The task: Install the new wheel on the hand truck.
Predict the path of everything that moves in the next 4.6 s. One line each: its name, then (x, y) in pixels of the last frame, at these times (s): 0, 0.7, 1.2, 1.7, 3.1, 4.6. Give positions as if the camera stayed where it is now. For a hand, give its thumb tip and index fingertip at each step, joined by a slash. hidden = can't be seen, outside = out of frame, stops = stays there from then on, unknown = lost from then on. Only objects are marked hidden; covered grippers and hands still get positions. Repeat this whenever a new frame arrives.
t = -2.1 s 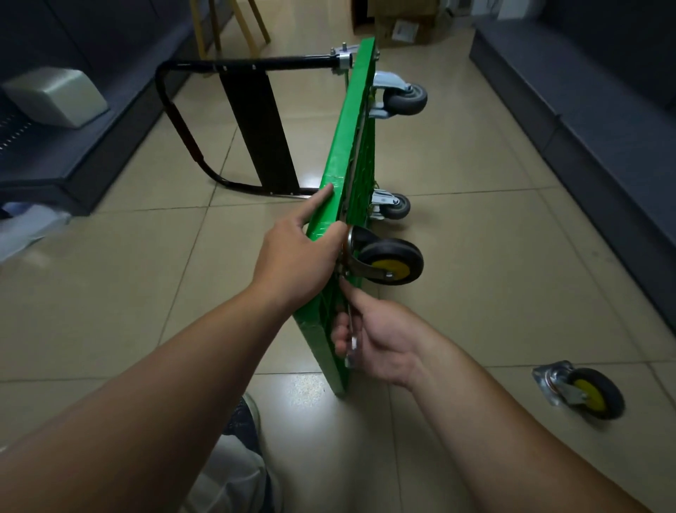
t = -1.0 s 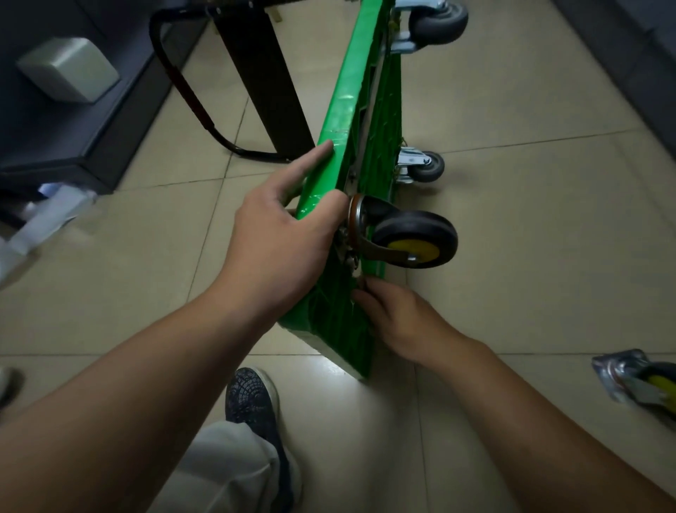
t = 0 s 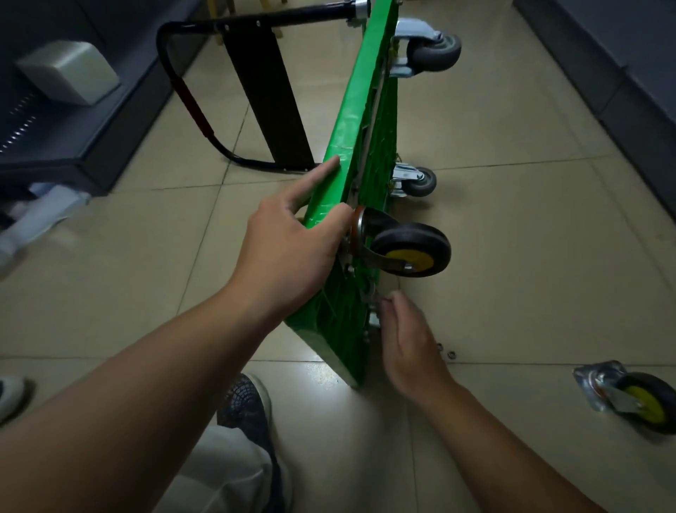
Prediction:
silver open-ended wrench: (381, 299) (357, 283) (356, 331) (368, 287) (380, 300) (382, 316)
left hand: (347, 207)/(342, 151) (345, 205)/(340, 148) (344, 202)/(337, 147) (340, 208)/(337, 151) (349, 204)/(343, 148) (363, 202)/(351, 141)
right hand: (385, 299)/(379, 319) (361, 296)/(352, 323) (352, 272)/(332, 312) (373, 286)/(367, 295) (388, 302)/(384, 325) (383, 319)/(370, 345)

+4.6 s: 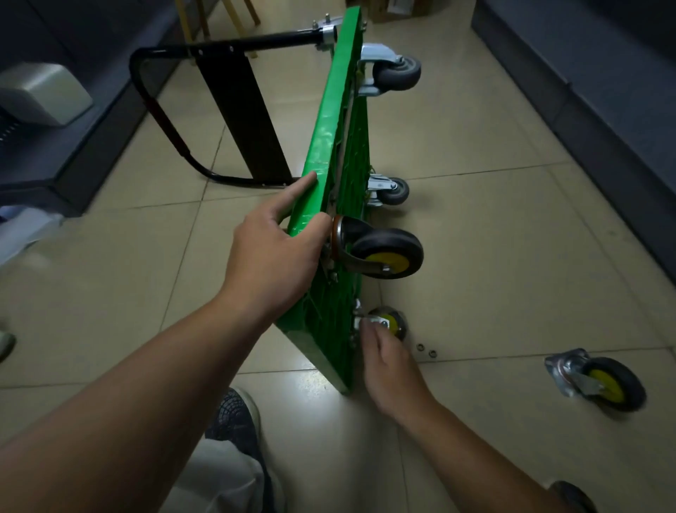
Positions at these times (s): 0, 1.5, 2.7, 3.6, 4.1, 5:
silver open-ended wrench: (361, 317) (365, 334) (341, 329) (344, 288) (339, 290) (358, 294)
left hand: (335, 212)/(323, 158) (335, 211)/(326, 159) (329, 216)/(317, 163) (323, 224)/(322, 164) stops
right hand: (362, 320)/(351, 346) (366, 341)/(363, 357) (335, 269)/(328, 319) (346, 294)/(339, 292) (339, 298)/(337, 321) (357, 299)/(354, 308)

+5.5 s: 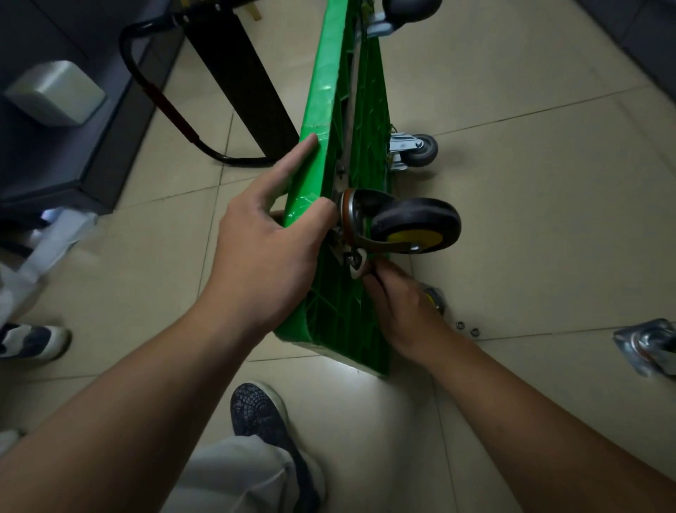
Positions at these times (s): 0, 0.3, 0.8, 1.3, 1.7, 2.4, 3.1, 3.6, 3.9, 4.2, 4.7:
silver open-ended wrench: (365, 269) (363, 273) (364, 318) (383, 284) (361, 272) (357, 329) (388, 300) (366, 279) (356, 292) (354, 329) (377, 286)
left hand: (326, 205)/(318, 130) (330, 198)/(318, 122) (341, 193)/(320, 114) (326, 201)/(313, 125) (323, 201)/(308, 129) (330, 201)/(307, 127) (324, 208)/(308, 130) (317, 209)/(305, 136) (318, 205)/(304, 133) (315, 207)/(298, 133) (325, 206)/(308, 128)
right hand: (364, 275)/(361, 279) (362, 285)/(364, 303) (350, 260)/(345, 315) (386, 285)/(389, 295) (359, 279)/(361, 296) (343, 258)/(333, 322) (401, 308)/(390, 298) (368, 291)/(363, 295) (353, 304)/(353, 331) (341, 282)/(344, 327) (377, 294)/(378, 305)

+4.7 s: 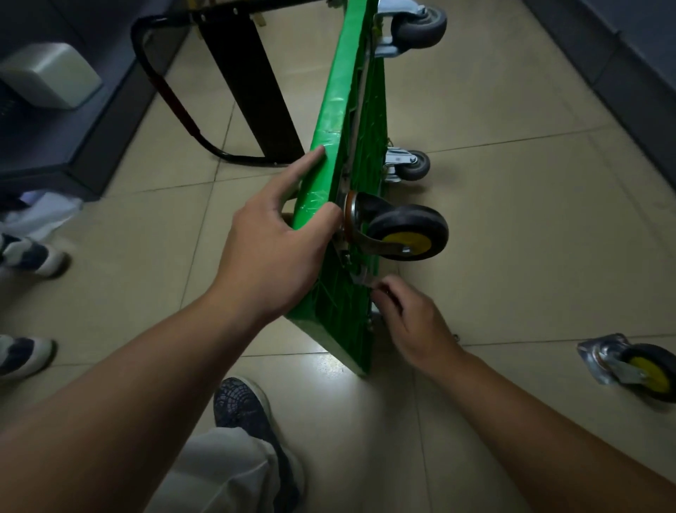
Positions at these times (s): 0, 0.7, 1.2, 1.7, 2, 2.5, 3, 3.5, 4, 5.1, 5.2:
silver open-ended wrench: (373, 283) (360, 277) (359, 315) (354, 292) (374, 278) (351, 271) (363, 321) (370, 281) (357, 269) (356, 315) (354, 313)
left hand: (340, 202)/(329, 134) (326, 202)/(321, 137) (331, 201)/(320, 133) (334, 205)/(324, 133) (330, 205)/(324, 139) (318, 205)/(318, 143) (335, 200)/(324, 131) (327, 204)/(324, 139) (322, 205)/(322, 139) (324, 194)/(318, 133) (326, 194)/(318, 134)
right hand: (373, 291)/(372, 301) (356, 289)/(363, 302) (341, 292)/(359, 333) (363, 291)/(375, 346) (376, 278)/(375, 296) (353, 281)/(361, 310) (350, 267)/(362, 319) (372, 284)/(375, 301) (356, 273)/(352, 281) (336, 272)/(355, 317) (337, 261)/(348, 312)

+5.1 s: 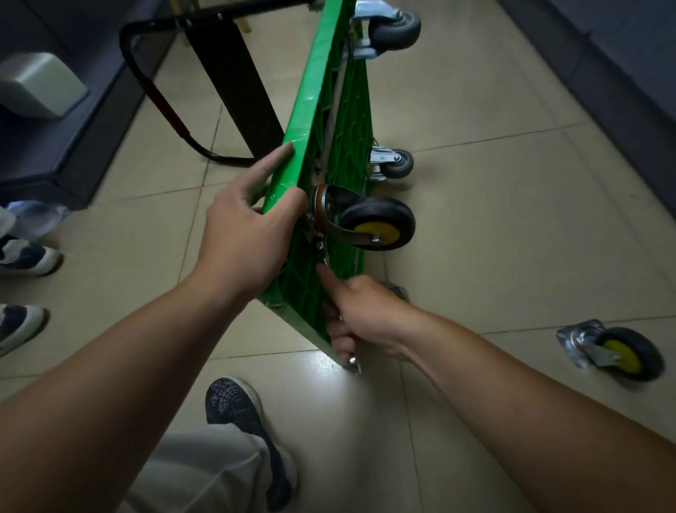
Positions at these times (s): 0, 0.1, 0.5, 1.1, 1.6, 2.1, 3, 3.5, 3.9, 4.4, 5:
silver open-ended wrench: (337, 305) (334, 303) (364, 276) (337, 257) (335, 286) (351, 282) (331, 266) (330, 299) (353, 259) (337, 260) (348, 295)
left hand: (299, 189)/(291, 132) (301, 189)/(291, 133) (304, 188)/(293, 127) (300, 195)/(294, 137) (303, 188)/(295, 130) (307, 190)/(296, 129) (300, 186)/(293, 131) (305, 188)/(297, 129) (306, 190)/(298, 133) (303, 195)/(295, 139) (313, 183)/(294, 122)
right hand: (317, 265)/(336, 307) (316, 254)/(327, 301) (369, 283)/(368, 310) (336, 258)/(334, 266) (324, 262)/(338, 305) (351, 285)/(352, 310) (325, 255)/(336, 308) (329, 305)/(341, 338) (356, 263)/(352, 273) (339, 269)/(333, 277) (332, 243)/(333, 285)

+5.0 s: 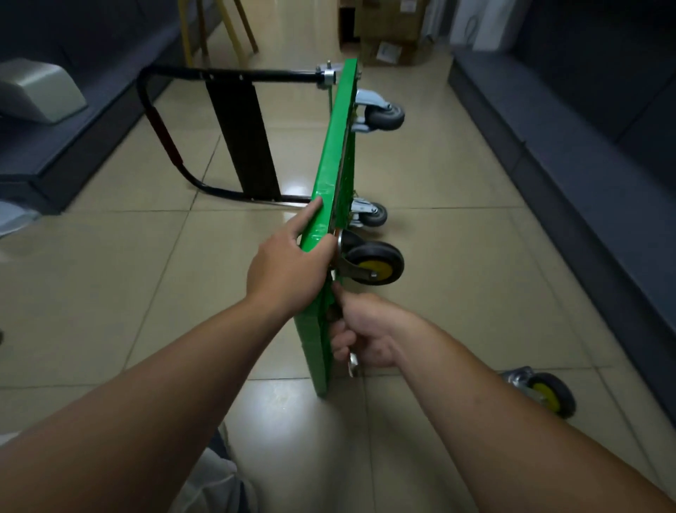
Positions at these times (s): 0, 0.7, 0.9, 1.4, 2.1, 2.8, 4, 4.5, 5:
silver open-ended wrench: (343, 320) (351, 306) (351, 302) (330, 299) (334, 319) (336, 293) (329, 295) (333, 326) (335, 289)
left hand: (335, 231)/(324, 186) (324, 232)/(321, 188) (323, 234)/(321, 190) (321, 234)/(318, 192) (331, 231)/(323, 185) (321, 233)/(319, 190) (325, 232)/(320, 187) (327, 230)/(318, 186) (320, 235)/(318, 191)
right hand: (333, 277)/(333, 311) (361, 312)/(356, 324) (358, 305)/(352, 316) (330, 309)/(324, 317) (335, 325)/(333, 361) (338, 300)/(335, 308) (326, 301)/(330, 337) (334, 331)/(336, 370) (336, 295)/(336, 309)

